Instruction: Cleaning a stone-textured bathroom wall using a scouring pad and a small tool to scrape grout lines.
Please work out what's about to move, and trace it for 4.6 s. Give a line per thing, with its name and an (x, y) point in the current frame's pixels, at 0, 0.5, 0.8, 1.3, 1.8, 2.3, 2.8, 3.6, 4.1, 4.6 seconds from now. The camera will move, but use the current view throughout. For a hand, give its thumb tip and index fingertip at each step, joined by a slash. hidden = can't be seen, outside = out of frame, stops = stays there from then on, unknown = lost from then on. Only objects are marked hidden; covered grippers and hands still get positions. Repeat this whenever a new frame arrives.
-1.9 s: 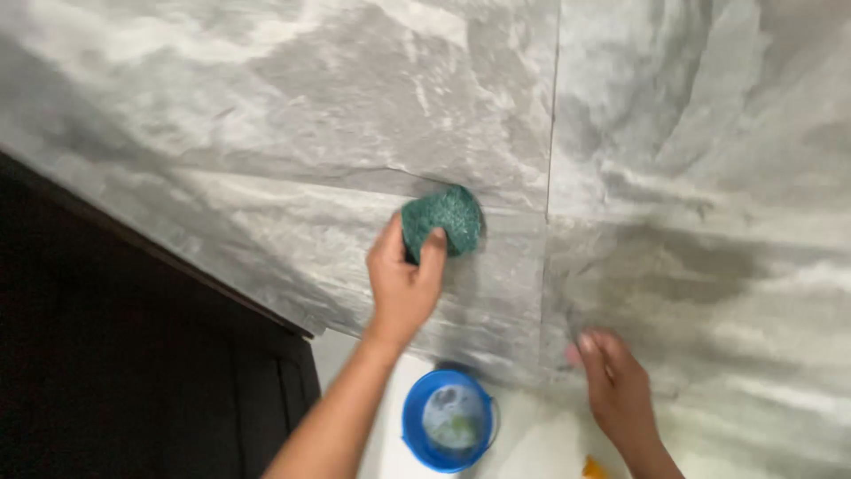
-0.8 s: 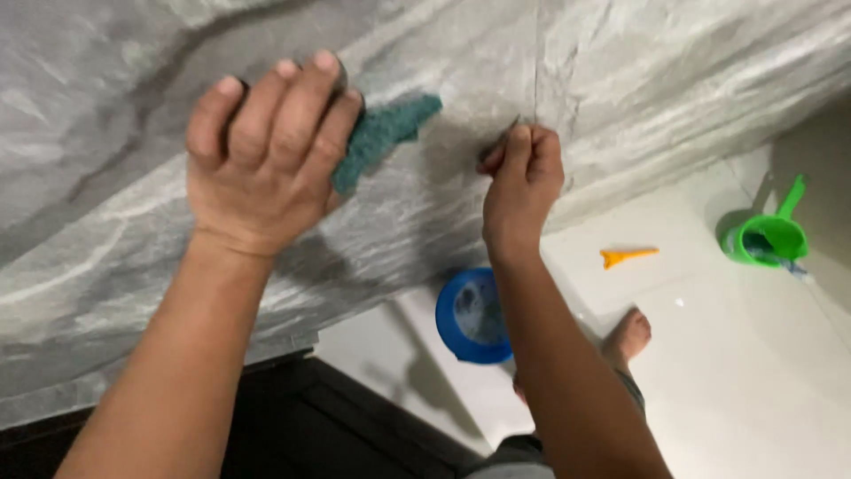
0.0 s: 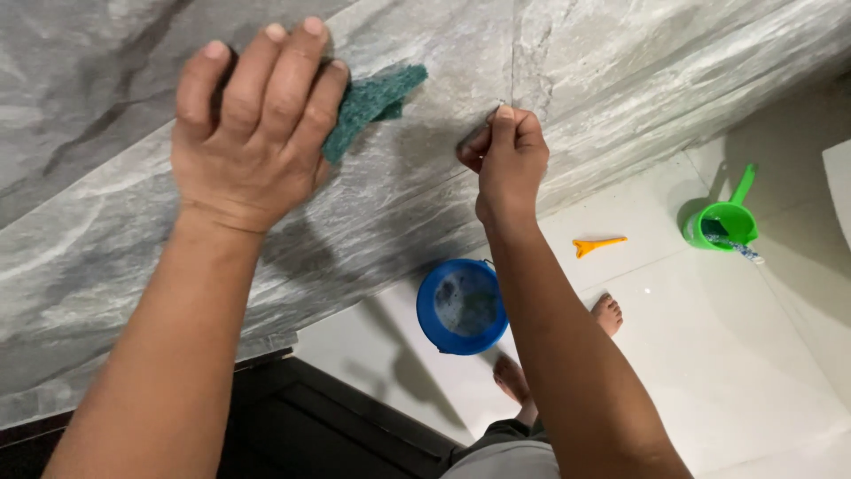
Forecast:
green scouring pad: (366, 104) (369, 104) (363, 96) (361, 92) (360, 112) (366, 63) (362, 85) (366, 71) (366, 60) (364, 75)
small metal scraper blade: (500, 108) (492, 109) (495, 104) (496, 111) (490, 132) (516, 88) (497, 97) (495, 85) (507, 73) (503, 91)
left hand: (315, 86)/(338, 63) (316, 92)/(333, 73) (308, 90)/(331, 70) (328, 74)/(331, 53) (317, 68)/(332, 49) (319, 66)/(333, 45) (325, 65)/(334, 49) (308, 64)/(349, 12) (313, 53)/outside (317, 57)/(345, 4)
right hand: (502, 109)/(490, 124) (501, 105)/(489, 124) (501, 105)/(489, 123) (503, 109)/(490, 121) (504, 116)/(491, 132) (518, 95)/(500, 114) (510, 90)/(492, 111) (506, 89)/(490, 114) (511, 80)/(493, 101) (512, 87)/(494, 105)

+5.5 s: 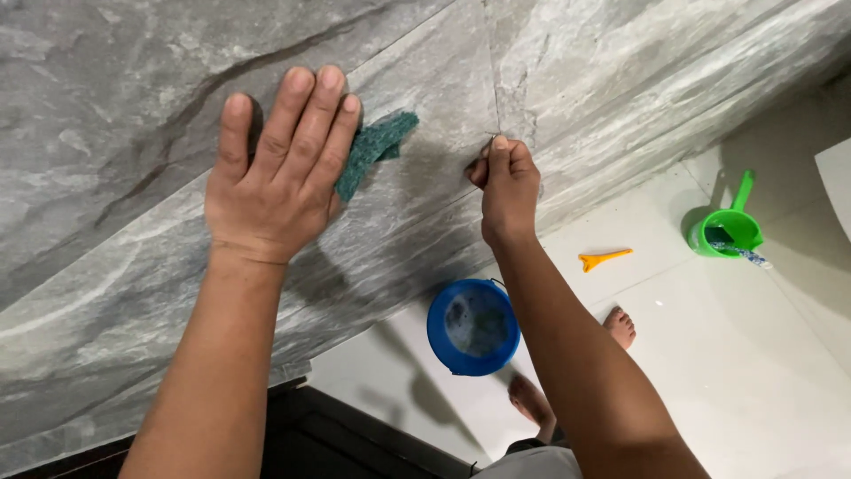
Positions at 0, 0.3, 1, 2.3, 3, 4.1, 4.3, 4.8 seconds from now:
green scouring pad: (371, 148) (379, 146) (410, 215) (379, 243) (402, 235) (408, 232) (447, 216) (508, 182)
small metal scraper blade: (492, 140) (493, 139) (516, 151) (494, 163) (500, 162) (490, 166) (542, 160) (562, 126)
left hand: (324, 143)/(352, 98) (335, 136)/(363, 90) (389, 237)/(384, 199) (364, 252)/(359, 241) (391, 240)/(385, 229) (401, 234)/(395, 224) (437, 219)/(429, 206) (489, 198)/(485, 175)
right hand: (498, 140)/(485, 158) (499, 135)/(486, 159) (519, 157)/(510, 154) (499, 166)/(484, 178) (505, 165)/(488, 179) (500, 162)/(484, 180) (545, 155)/(525, 165) (567, 128)/(547, 138)

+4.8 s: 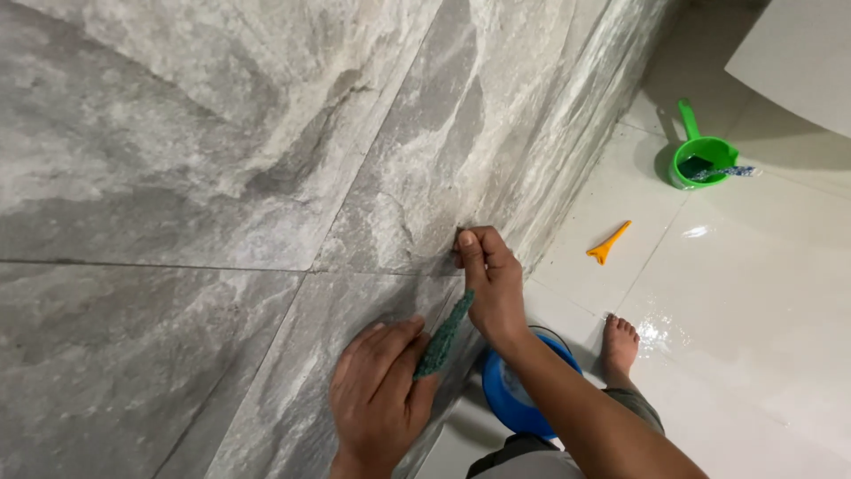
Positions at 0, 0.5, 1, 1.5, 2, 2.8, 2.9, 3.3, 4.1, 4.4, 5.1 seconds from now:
green scouring pad: (444, 335) (449, 339) (448, 337) (451, 336) (451, 325) (445, 327) (447, 322) (448, 328) (442, 326) (444, 317) (445, 315)
small metal scraper blade: (460, 233) (462, 233) (466, 230) (472, 228) (468, 224) (473, 214) (474, 209) (469, 216) (465, 197) (474, 177) (474, 180)
left hand: (437, 365)/(421, 343) (441, 362)/(428, 342) (442, 349)/(432, 337) (447, 344)/(436, 332) (447, 339)/(434, 330) (434, 346)/(427, 329) (435, 346)/(428, 329) (437, 345)/(428, 331) (435, 337)/(425, 325) stops
right hand: (465, 234)/(456, 248) (470, 232)/(457, 248) (473, 229)/(460, 247) (479, 228)/(462, 244) (474, 224)/(461, 243) (478, 212)/(467, 231) (478, 211)/(466, 232) (478, 211)/(465, 229) (477, 192)/(464, 216) (480, 179)/(467, 204) (477, 181)/(464, 207)

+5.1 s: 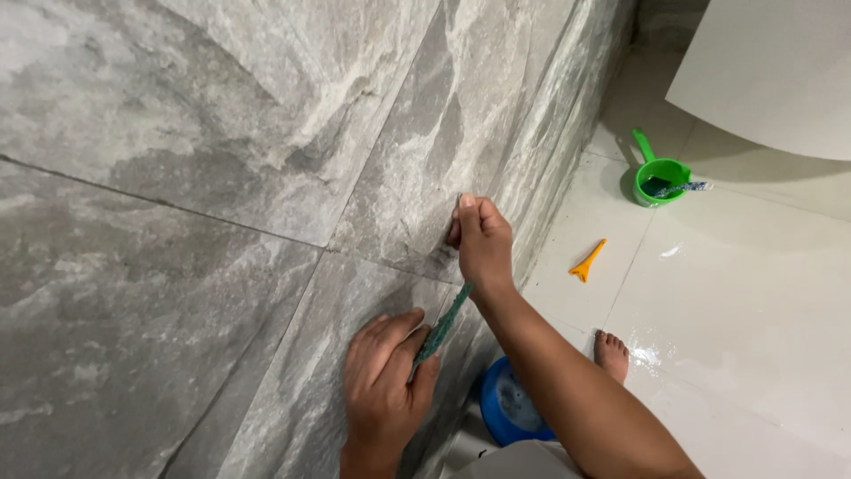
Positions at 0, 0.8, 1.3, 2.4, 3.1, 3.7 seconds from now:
green scouring pad: (441, 327) (436, 339) (438, 342) (435, 348) (455, 413) (657, 371)
small metal scraper blade: (460, 200) (456, 201) (440, 208) (438, 217) (464, 350) hidden
left hand: (433, 350)/(423, 334) (428, 358)/(419, 343) (432, 358)/(421, 345) (431, 360)/(419, 353) (435, 407)/(447, 388) (637, 381)/(644, 387)
right hand: (464, 201)/(453, 225) (461, 198)/(451, 223) (448, 204)/(442, 231) (448, 211)/(441, 238) (483, 348)/(463, 358) (660, 335)/(640, 335)

